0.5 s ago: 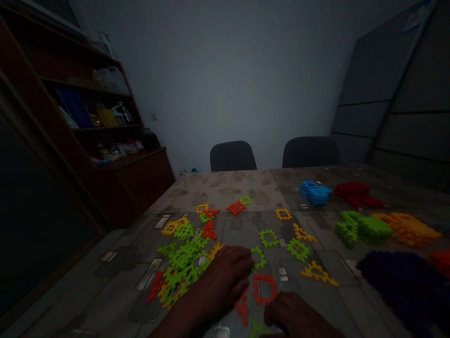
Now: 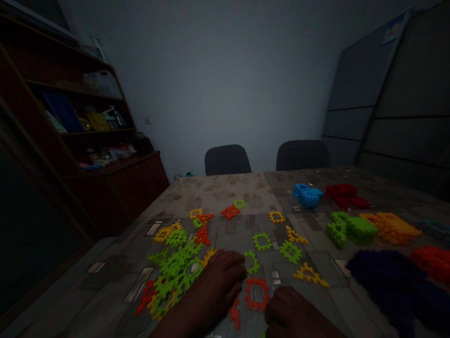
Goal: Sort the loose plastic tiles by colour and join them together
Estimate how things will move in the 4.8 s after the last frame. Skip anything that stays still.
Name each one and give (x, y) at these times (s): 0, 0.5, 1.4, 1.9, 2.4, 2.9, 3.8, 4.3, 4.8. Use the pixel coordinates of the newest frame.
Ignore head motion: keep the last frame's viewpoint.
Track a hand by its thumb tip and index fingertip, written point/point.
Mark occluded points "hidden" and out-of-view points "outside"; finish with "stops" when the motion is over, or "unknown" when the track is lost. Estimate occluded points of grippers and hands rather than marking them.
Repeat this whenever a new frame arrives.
green arch-hole frame tile: (251, 262) (251, 262) (251, 262) (251, 262) (251, 262) (254, 263) (250, 256) (246, 255) (238, 252)
green square grid tile: (291, 252) (291, 252) (291, 252) (291, 252) (291, 252) (291, 252) (289, 250) (287, 251) (284, 285)
left hand: (238, 283)/(246, 285) (236, 281)/(244, 283) (239, 276)/(243, 282) (237, 258)/(243, 244) (263, 257)/(262, 240) (246, 257)/(250, 245) (240, 263)/(260, 256) (232, 264)/(252, 257) (226, 252)/(240, 244)
right hand: (272, 328)/(274, 336) (268, 318)/(275, 330) (286, 335)/(273, 324) (287, 322)/(278, 320) (297, 281)/(282, 272) (298, 271)/(286, 265) (297, 261)/(292, 249) (292, 260)/(289, 248) (299, 265)/(278, 251)

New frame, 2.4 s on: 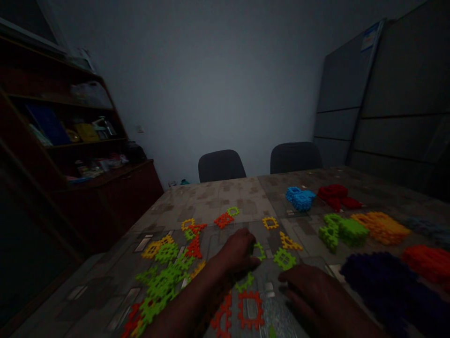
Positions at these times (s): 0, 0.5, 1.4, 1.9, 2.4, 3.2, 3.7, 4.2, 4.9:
green arch-hole frame tile: (245, 280) (246, 277) (242, 270) (238, 269) (230, 265) (234, 261) (236, 262) (238, 254) (260, 252)
green square grid tile: (285, 259) (285, 259) (284, 258) (282, 259) (280, 298) (280, 291) (281, 283) stops
left hand: (258, 268)/(257, 249) (240, 269)/(244, 256) (234, 277)/(254, 267) (225, 278)/(246, 269) (219, 265)/(234, 255) (229, 275)/(237, 252) (232, 277)/(236, 253) (234, 269)/(240, 239) (263, 266)/(257, 236)
right hand: (292, 293)/(276, 284) (293, 282)/(281, 275) (292, 269)/(287, 257) (287, 269)/(284, 256) (293, 274)/(273, 260) (299, 313)/(267, 271) (296, 298)/(270, 264) (295, 301)/(269, 268) (296, 300)/(270, 270)

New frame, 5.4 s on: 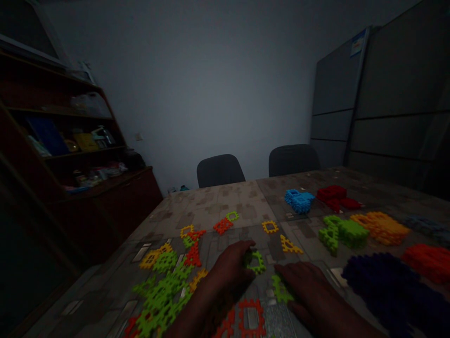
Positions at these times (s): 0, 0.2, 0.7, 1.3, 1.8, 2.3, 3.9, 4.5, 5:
green square window tile: hidden hidden hidden hidden hidden hidden (155, 296) (161, 293) (188, 287)
left hand: (249, 279)/(254, 243) (253, 279)/(256, 246) (245, 280)/(252, 245) (174, 248)/(181, 237) (184, 277)/(189, 259) (180, 273)/(186, 240) (134, 284)/(141, 276) (155, 306)/(157, 272) (188, 276)/(192, 266)
right hand: (300, 302)/(272, 271) (299, 301)/(273, 268) (297, 301)/(268, 269) (289, 298)/(269, 273) (286, 294)/(271, 276) (285, 297)/(272, 274) (281, 299)/(271, 268) (288, 293)/(278, 264) (282, 300)/(270, 264)

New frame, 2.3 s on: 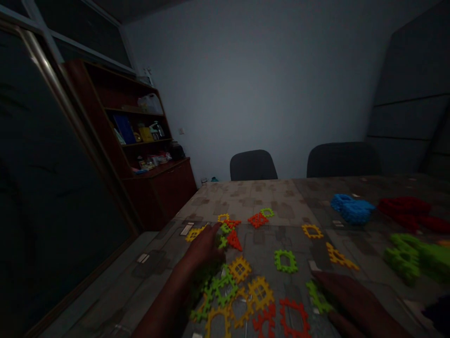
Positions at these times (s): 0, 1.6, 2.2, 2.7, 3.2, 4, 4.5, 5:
green square window tile: hidden (201, 267) (205, 266) (232, 268) (306, 303) (324, 289) (321, 293) (322, 294)
left hand: (219, 254)/(223, 226) (187, 252)/(190, 248) (201, 275)/(201, 248) (232, 258)/(233, 250) (310, 294)/(299, 268) (273, 253)/(269, 239) (271, 252)/(269, 241) unknown
right hand: (331, 310)/(313, 281) (324, 309)/(311, 274) (332, 307)/(319, 272) (329, 311)/(314, 269) outside/(299, 272) (342, 304)/(317, 259) (335, 314)/(310, 266) (338, 314)/(311, 268)

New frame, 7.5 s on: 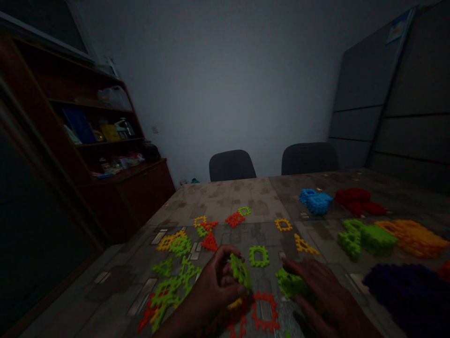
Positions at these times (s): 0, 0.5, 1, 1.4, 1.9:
green square lattice tile: (240, 271) (226, 259) (189, 233) (230, 248) (238, 252)
left hand: (248, 288)/(238, 259) (227, 258)/(221, 254) (183, 236)/(185, 229) (224, 252)/(231, 244) (230, 260)/(235, 247)
right hand: (301, 294)/(281, 263) (307, 292)/(288, 256) (302, 293)/(287, 261) (301, 295)/(286, 262) (302, 296)/(283, 264)

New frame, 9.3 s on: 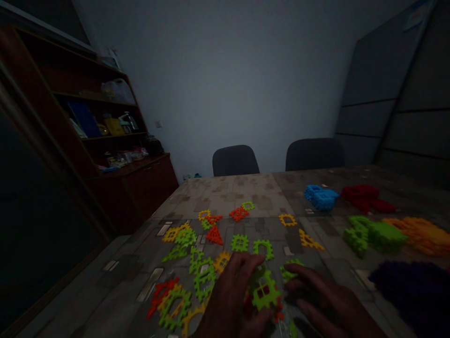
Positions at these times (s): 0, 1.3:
green square four-hole tile: (264, 290) (297, 273)
left hand: (263, 306)/(266, 259) (252, 277)/(268, 259)
right hand: (301, 303)/(284, 270) (303, 257)/(294, 246)

